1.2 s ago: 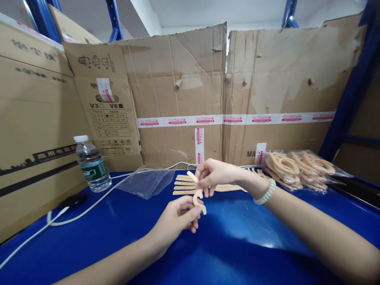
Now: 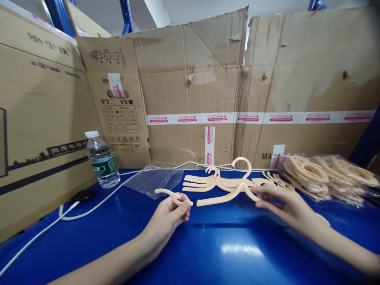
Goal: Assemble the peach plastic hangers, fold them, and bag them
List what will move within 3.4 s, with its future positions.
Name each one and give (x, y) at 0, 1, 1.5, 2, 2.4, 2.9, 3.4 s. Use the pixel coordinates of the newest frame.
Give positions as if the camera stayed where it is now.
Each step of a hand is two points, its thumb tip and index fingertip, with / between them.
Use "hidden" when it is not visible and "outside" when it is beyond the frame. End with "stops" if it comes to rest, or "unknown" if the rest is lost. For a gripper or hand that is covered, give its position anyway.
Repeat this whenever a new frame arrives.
peach plastic hanger: (243, 184) (253, 206) (246, 216) (244, 193) (238, 192) (225, 209) (226, 206)
small peach hanger end piece: (174, 196) (179, 201) (175, 202) (169, 203) (175, 205) (166, 225) (165, 219)
left hand: (195, 200)/(189, 204) (197, 206)/(191, 213) (198, 209)/(188, 216) (196, 206)/(187, 206) (222, 273)/(227, 250) outside/(225, 251) outside/(224, 243)
right hand: (256, 201)/(252, 195) (261, 210)/(256, 209) (258, 219)/(256, 222) (256, 211)/(258, 216) (252, 209)/(250, 211) (244, 220)/(242, 225) (272, 224)/(272, 220)

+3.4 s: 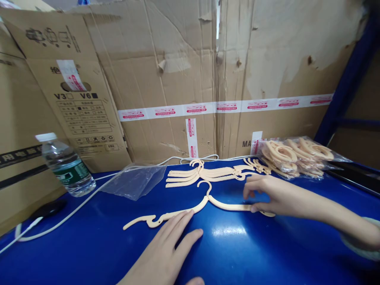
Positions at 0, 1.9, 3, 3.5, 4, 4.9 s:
small peach hanger end piece: (147, 220) (148, 209) (151, 203) (146, 206) stops
small peach hanger end piece: hidden hidden hidden hidden (258, 163) (237, 171)
right hand: (249, 207)/(248, 204) (263, 190)/(260, 187) (268, 193)/(269, 194) (266, 168)/(268, 174) (267, 166)/(263, 167) (237, 174)/(240, 174)

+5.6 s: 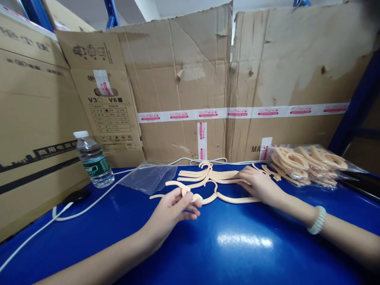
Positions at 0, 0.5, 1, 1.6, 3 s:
peach plastic hanger: (208, 178) (210, 173) (233, 175) (237, 181) (223, 172)
small peach hanger end piece: (185, 190) (163, 171) (167, 178) (174, 185) (165, 192)
left hand: (196, 191)/(195, 199) (177, 173)/(169, 178) (181, 180)/(177, 183) (185, 186)/(182, 193) (201, 232)/(211, 229)
right hand: (238, 181)/(233, 183) (238, 183)/(241, 185) (254, 186)/(254, 187) (259, 189)/(259, 189) (252, 193)/(255, 196)

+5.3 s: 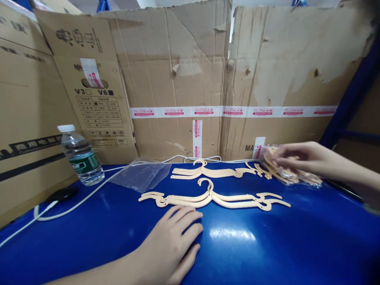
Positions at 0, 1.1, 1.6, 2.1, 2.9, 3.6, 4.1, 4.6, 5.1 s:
peach plastic hanger: (202, 172) (202, 172) (202, 172) (202, 172) (202, 172) (204, 173) (207, 171) (226, 164) (230, 176)
small peach hanger end piece: hidden (252, 167) (252, 167) (260, 168) (191, 211) (157, 184) (149, 176) (151, 176) (161, 181)
left hand: (197, 245)/(207, 234) (196, 245)/(209, 239) (194, 245)/(207, 239) (193, 245)/(207, 237) (201, 208)/(198, 219) (178, 185)/(173, 188) (170, 177)/(166, 180) (167, 175)/(164, 179) (177, 185)/(173, 190)

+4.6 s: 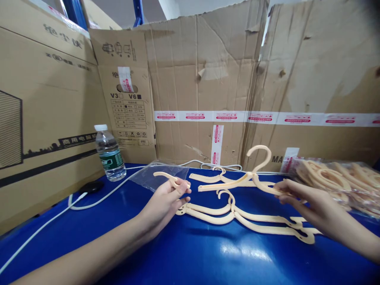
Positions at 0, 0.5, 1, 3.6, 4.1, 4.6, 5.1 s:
peach plastic hanger: (234, 215) (234, 215) (234, 215) (234, 215) (234, 215) (234, 215) (238, 206)
peach plastic hanger: (252, 176) (261, 191) (247, 192) (230, 200) (230, 199) (231, 200) (233, 197)
small peach hanger end piece: (173, 180) (182, 188) (173, 189) (177, 199) (177, 198) (178, 198) (184, 195)
left hand: (190, 182)/(185, 186) (200, 195)/(195, 200) (197, 197)/(185, 200) unknown
right hand: (279, 195)/(277, 194) (288, 202)/(283, 200) (285, 213)/(278, 209) (279, 220)/(286, 224) (279, 220)/(285, 224) (276, 219)/(269, 212) (265, 236)/(254, 198)

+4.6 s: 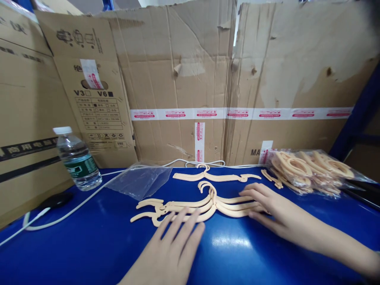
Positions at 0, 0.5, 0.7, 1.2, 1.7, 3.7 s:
peach plastic hanger: (216, 207) (218, 202) stops
small peach hanger end piece: (152, 217) (156, 211) (160, 206) stops
small peach hanger end piece: (156, 206) (161, 200) (164, 197) stops
small peach hanger end piece: (159, 201) (164, 197) (166, 194) stops
right hand: (252, 209)/(246, 203) (243, 227)/(233, 192) (242, 222)/(234, 190) (241, 216)/(233, 190) (248, 206)/(238, 196) (281, 178)/(274, 180)

